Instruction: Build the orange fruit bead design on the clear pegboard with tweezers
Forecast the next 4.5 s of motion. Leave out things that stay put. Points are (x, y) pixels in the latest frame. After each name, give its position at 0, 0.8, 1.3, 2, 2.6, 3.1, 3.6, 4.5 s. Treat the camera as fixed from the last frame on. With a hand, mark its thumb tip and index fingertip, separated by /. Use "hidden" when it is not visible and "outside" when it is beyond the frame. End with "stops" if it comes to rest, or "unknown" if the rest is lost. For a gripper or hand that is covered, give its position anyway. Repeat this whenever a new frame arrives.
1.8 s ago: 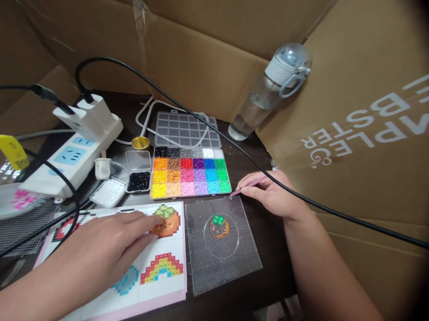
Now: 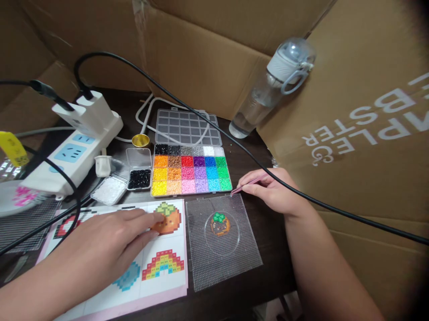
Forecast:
pink tweezers: (248, 184) (247, 184) (247, 184) (247, 185) (242, 178) (239, 187) stops
right hand: (240, 187)/(239, 190) (240, 187)/(240, 190) (241, 186)/(240, 190) (240, 187)/(239, 191) (234, 178)/(230, 180) (235, 191)/(232, 190) (233, 195)/(229, 195) (237, 187)/(237, 187)

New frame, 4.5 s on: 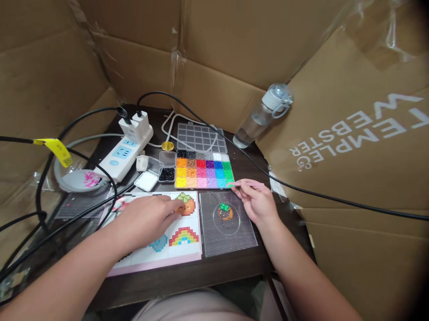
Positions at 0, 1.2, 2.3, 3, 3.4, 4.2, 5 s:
pink tweezers: (241, 185) (255, 172) (253, 173) (239, 159) (215, 164) (214, 169) (214, 171)
right hand: (241, 182)/(240, 183) (256, 171)/(255, 169) (251, 173)/(247, 170) (235, 160)/(233, 159) (205, 166)/(203, 164) (205, 170)/(204, 170) (203, 172)/(203, 172)

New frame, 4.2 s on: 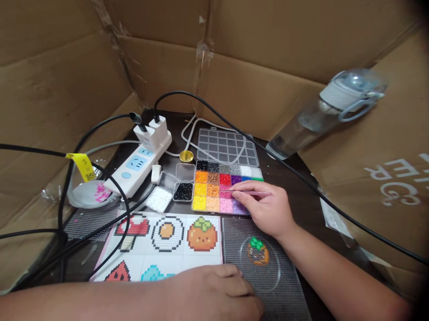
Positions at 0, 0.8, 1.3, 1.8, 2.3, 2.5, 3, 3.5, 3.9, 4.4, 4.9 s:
left hand: outside/(262, 311) outside outside outside/(260, 307) outside/(258, 309) outside/(258, 308) outside/(259, 309) outside/(260, 309) outside/(260, 308) outside/(254, 316) outside
right hand: (232, 191)/(230, 192) (229, 194)/(229, 194) (232, 193)/(231, 192) (240, 185)/(236, 184) (239, 186)/(235, 185) (239, 187)/(235, 186) (232, 193)/(229, 192) (232, 192)/(230, 191) (232, 188)/(230, 190) (236, 187)/(235, 190) (235, 189)/(234, 190)

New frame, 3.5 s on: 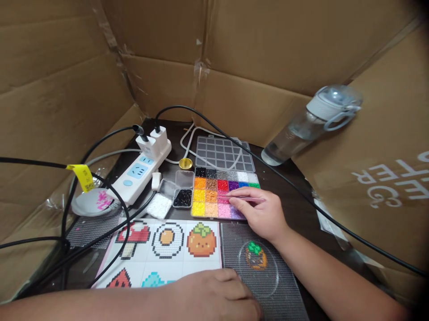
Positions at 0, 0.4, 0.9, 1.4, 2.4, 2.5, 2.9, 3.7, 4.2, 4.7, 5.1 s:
pink tweezers: (241, 198) (242, 196) (243, 196) (242, 197) (256, 201) (255, 201) (255, 202) (250, 206) (250, 204) (248, 203) (244, 202)
left hand: outside/(259, 314) outside/(260, 313) outside outside outside outside outside outside outside outside outside/(254, 310)
right hand: (229, 198)/(228, 196) (229, 194)/(228, 196) (233, 192)/(232, 196) (232, 195)/(231, 196) (238, 197)/(238, 197) (238, 197)/(237, 196) (238, 197)/(238, 196) (233, 202)/(232, 202) stops

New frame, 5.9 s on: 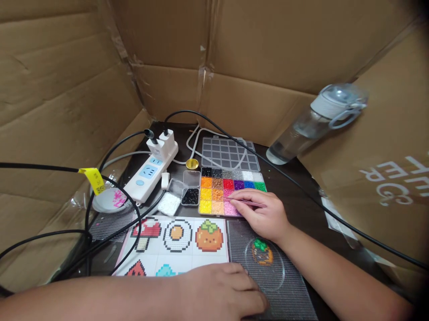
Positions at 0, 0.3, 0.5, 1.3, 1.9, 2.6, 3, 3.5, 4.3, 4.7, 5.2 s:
pink tweezers: (243, 202) (244, 201) (244, 201) (250, 201) (291, 249) (314, 283) (311, 282) (310, 283) (273, 208) (243, 196) (241, 198)
left hand: outside/(259, 313) outside outside outside outside outside outside outside stops
right hand: (233, 200)/(230, 200) (233, 199)/(230, 200) (233, 200)/(230, 200) (237, 198)/(234, 200) (277, 244)/(275, 248) (297, 272)/(294, 273) (296, 273)/(293, 275) (295, 273)/(292, 276) (256, 206)/(254, 203) (228, 196)/(227, 196) (228, 198)/(226, 197)

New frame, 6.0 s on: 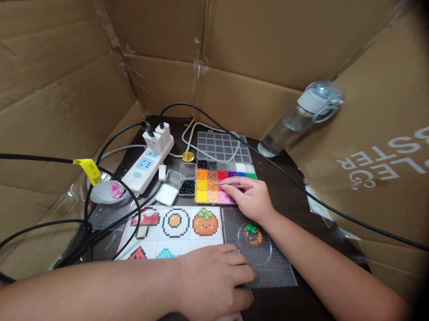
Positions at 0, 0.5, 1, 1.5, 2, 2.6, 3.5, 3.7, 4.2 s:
pink tweezers: (234, 185) (234, 185) (234, 186) (235, 186) (240, 184) (284, 226) (293, 254) (293, 254) (311, 235)
right hand: (222, 185)/(221, 186) (223, 185)/(221, 185) (222, 186)/(221, 187) (223, 186)/(222, 187) (227, 184)/(227, 185) (273, 226)/(270, 224) (281, 248)/(278, 247) (281, 250)/(278, 250) (316, 234)/(316, 237)

